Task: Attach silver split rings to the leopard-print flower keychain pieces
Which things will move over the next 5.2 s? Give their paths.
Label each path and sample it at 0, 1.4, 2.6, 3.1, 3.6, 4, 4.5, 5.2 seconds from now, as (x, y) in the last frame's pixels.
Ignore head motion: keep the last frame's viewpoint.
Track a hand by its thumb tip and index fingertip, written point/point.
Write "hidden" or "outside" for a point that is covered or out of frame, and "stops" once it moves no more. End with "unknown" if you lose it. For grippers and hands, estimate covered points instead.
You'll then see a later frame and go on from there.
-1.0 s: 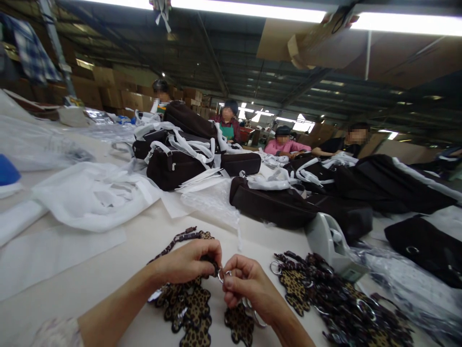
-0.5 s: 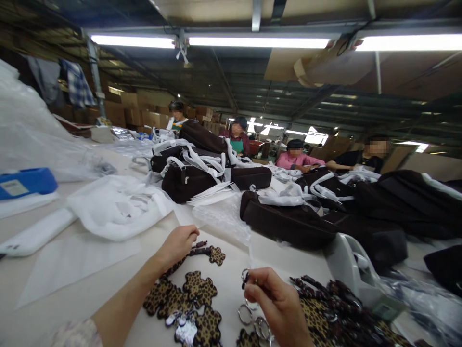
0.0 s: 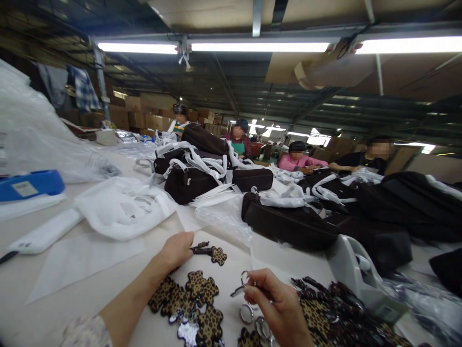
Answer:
silver split ring with charm: (245, 279) (240, 286) (242, 290) (239, 286) (240, 282) stops
dark braided strap: (201, 251) (232, 273) (227, 278) (225, 276) (233, 274) (232, 279) (232, 273) (227, 274)
left hand: (190, 249)/(195, 244) (237, 279)/(248, 283) (243, 299)/(239, 294) (240, 294)/(237, 291) (238, 277)/(242, 276) (238, 282)/(241, 285) (238, 279)/(241, 276) (243, 293)/(239, 280)
right hand: (247, 287)/(247, 288) (241, 293)/(244, 290) (236, 293)/(241, 290) (239, 288)/(241, 285) (242, 286)/(245, 286) (242, 284)/(244, 287) (242, 283)/(244, 288) (238, 281)/(241, 284)

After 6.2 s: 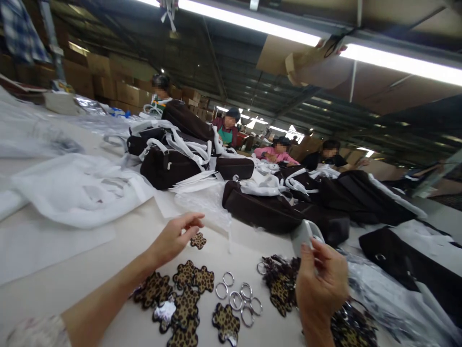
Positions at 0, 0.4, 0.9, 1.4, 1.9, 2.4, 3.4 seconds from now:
pile of leopard-print flower pieces: (178, 301) (169, 302) (192, 281) (187, 280) (195, 280) (193, 280) (188, 278)
group of loose silver rings: (240, 297) (230, 292) (224, 285) (219, 279) (215, 272) (217, 276) (217, 276)
pile of assembled keychains: (296, 289) (296, 289) (296, 289) (296, 289) (296, 289) outside (345, 335)
left hand: (199, 227)/(206, 218) (155, 290)/(174, 245) (197, 274)/(207, 247) (195, 241)/(201, 231) (198, 256)/(206, 240) unknown
right hand: (304, 246)/(308, 239) (236, 307)/(233, 273) (216, 276)/(216, 249) outside/(227, 301) (207, 298)/(223, 255) (284, 307)/(283, 289) (322, 324)/(322, 301)

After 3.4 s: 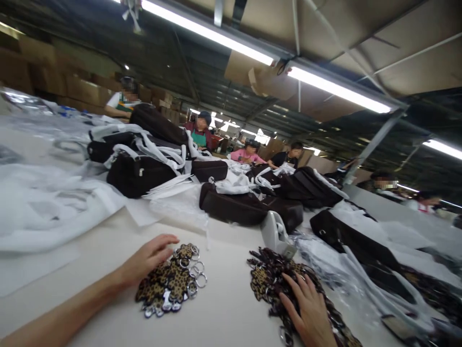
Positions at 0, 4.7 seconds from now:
clear plastic bag: (328, 268) (322, 250)
right hand: (283, 293)/(283, 275) (307, 252)/(307, 247)

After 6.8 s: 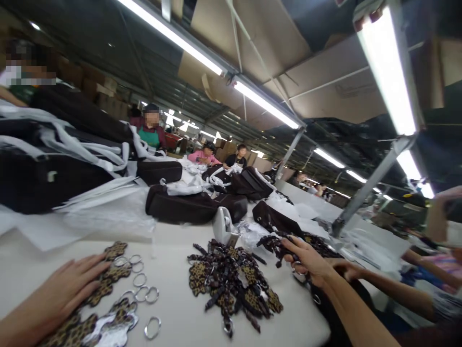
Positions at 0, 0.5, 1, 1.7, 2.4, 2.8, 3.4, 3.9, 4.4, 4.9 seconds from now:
bunch of dark braided straps: (278, 247) (182, 245) (165, 257) (162, 251) stops
silver split ring: hidden hidden hidden hidden (131, 272) (123, 277) (124, 284) (125, 282) (121, 287) (118, 293)
left hand: (91, 282)/(109, 270) (92, 276)/(107, 268) (92, 284)/(110, 270) (91, 298)/(115, 279) (109, 278)/(119, 281) (123, 270)/(118, 283) (126, 275)/(118, 292) (124, 276)/(123, 294) (123, 275)/(115, 294) (123, 278)/(114, 294)
right hand: (275, 239)/(281, 242) (182, 235)/(181, 236) (166, 263)/(161, 254) (177, 275)/(168, 279) (132, 272)/(144, 267) (130, 275)/(136, 260) (122, 298)/(128, 275) (127, 279)/(133, 288) (115, 301)/(124, 286) (121, 300)/(118, 300)

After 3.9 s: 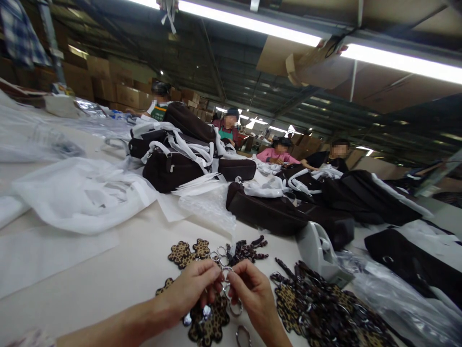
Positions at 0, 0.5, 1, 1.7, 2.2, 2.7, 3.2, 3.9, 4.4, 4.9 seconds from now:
silver split ring: (226, 275) (224, 279) (221, 283) (245, 268) (234, 277) (232, 281) (236, 276) (271, 258) (279, 263) (251, 283)
leopard-print flower piece: (201, 249) (201, 249) (201, 249) (204, 248) (206, 241) (221, 260) (226, 264) (257, 262) (271, 287) (248, 317)
dark braided strap: hidden hidden hidden hidden hidden hidden hidden (234, 251) (236, 238) (241, 267)
left hand: (228, 271)/(224, 285) (227, 269)/(218, 282) (226, 271)/(217, 281) (207, 247)/(209, 248) (210, 244)/(206, 242) (230, 259)/(218, 253) (229, 263)/(219, 254) (233, 252)/(239, 259) (240, 246)/(243, 247) (248, 270)/(244, 280)
right hand: (227, 273)/(231, 283) (220, 290)/(225, 278) (222, 290)/(221, 289) (245, 274)/(247, 272) (236, 280)/(240, 279) (233, 289)/(234, 284) (237, 279)/(239, 276) (274, 265)/(274, 263) (280, 272)/(282, 269) (254, 288)/(256, 285)

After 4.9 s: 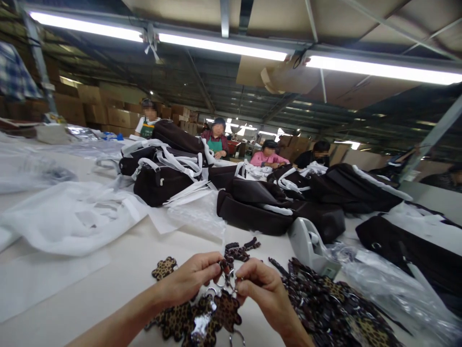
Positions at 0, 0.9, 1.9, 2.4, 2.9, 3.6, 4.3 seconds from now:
silver split ring: (233, 280) (242, 261) hidden hidden hidden hidden hidden
leopard-print flower piece: (227, 310) (232, 283) hidden hidden hidden hidden hidden
silver split ring: hidden hidden (227, 309) (219, 280) stops
left hand: (228, 268)/(227, 279) (223, 285)/(239, 283) (205, 271)/(213, 276) (217, 277)/(216, 287) (221, 270)/(214, 280) (219, 270)/(216, 284) (220, 273)/(214, 281)
right hand: (235, 285)/(239, 282) (242, 264)/(246, 261) (230, 301)/(228, 304) (223, 272)/(225, 280) (221, 281)/(223, 269) (222, 287)/(218, 282) (220, 286)/(223, 276)

